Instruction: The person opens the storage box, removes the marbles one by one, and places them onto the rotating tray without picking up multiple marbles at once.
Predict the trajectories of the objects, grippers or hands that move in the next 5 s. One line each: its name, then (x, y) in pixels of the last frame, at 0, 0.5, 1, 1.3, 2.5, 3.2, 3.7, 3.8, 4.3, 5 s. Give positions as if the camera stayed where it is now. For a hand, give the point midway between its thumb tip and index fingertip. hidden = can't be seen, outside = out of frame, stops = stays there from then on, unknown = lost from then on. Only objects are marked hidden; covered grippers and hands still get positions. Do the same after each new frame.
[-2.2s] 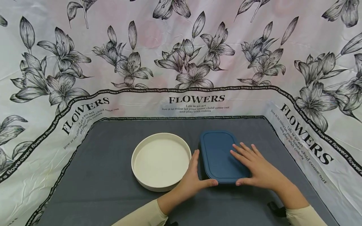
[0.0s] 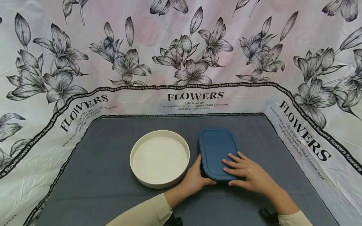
blue storage box lid: (222, 154) (222, 154) (221, 154) (222, 151) (233, 126) (258, 116) (265, 129) (267, 132) (267, 143) (265, 151)
right hand: (228, 176) (228, 176) (229, 176) (231, 171) (251, 125) (286, 117) (295, 135) (295, 137) (293, 149) (290, 163)

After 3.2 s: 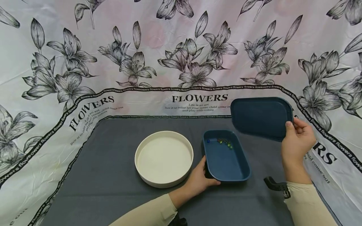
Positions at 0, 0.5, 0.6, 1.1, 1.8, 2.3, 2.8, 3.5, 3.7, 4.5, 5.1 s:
blue storage box lid: (262, 118) (269, 131) (271, 133) (272, 145) (269, 153) stops
left hand: (217, 165) (218, 165) (218, 166) (218, 166) (215, 166) (216, 166) (214, 163) (206, 144) (194, 144) (150, 148) (137, 151)
right hand: (290, 119) (300, 137) (300, 139) (298, 151) (295, 166) (292, 169) (291, 166) (284, 145) (278, 140) (244, 126) (224, 128)

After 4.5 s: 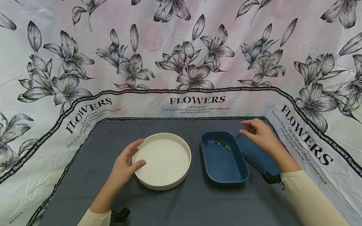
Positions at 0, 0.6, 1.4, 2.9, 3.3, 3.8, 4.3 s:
blue marble: (206, 143) (206, 143) (206, 143) (205, 134) (187, 129) (164, 140) (156, 151)
left hand: (147, 150) (134, 153) (137, 163) stops
right hand: (241, 128) (221, 129) (210, 139) (208, 133) (191, 129) (168, 139) (160, 148)

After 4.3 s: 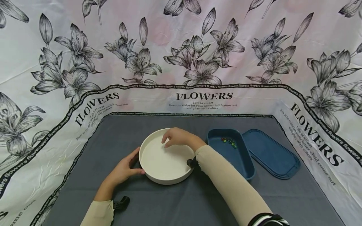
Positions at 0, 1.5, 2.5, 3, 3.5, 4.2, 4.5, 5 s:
blue marble: (165, 146) (163, 180) stops
yellow-green marble: hidden hidden hidden (225, 143) (225, 138) (201, 129) (185, 129) (166, 133)
right hand: (167, 144) (224, 136) (226, 141) (226, 142) (226, 137) (204, 126) (190, 126) (174, 130)

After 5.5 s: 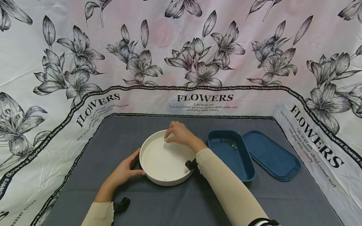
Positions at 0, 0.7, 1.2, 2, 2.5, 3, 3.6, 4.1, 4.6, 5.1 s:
yellow-green marble: (165, 140) (177, 171) stops
dark teal marble: hidden hidden hidden hidden hidden hidden (231, 143) (229, 132) (213, 129) (193, 131)
right hand: (168, 140) (176, 134) (199, 127) (226, 130) (232, 138) (233, 142) (233, 142) (230, 132) (214, 128) (196, 129)

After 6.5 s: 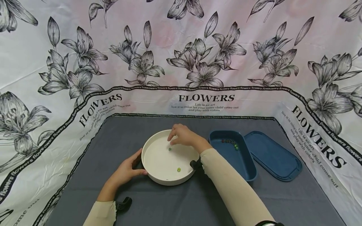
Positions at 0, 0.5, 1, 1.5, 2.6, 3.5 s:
right hand: (173, 142) (188, 130) (207, 128) (223, 127) (230, 135) (229, 140)

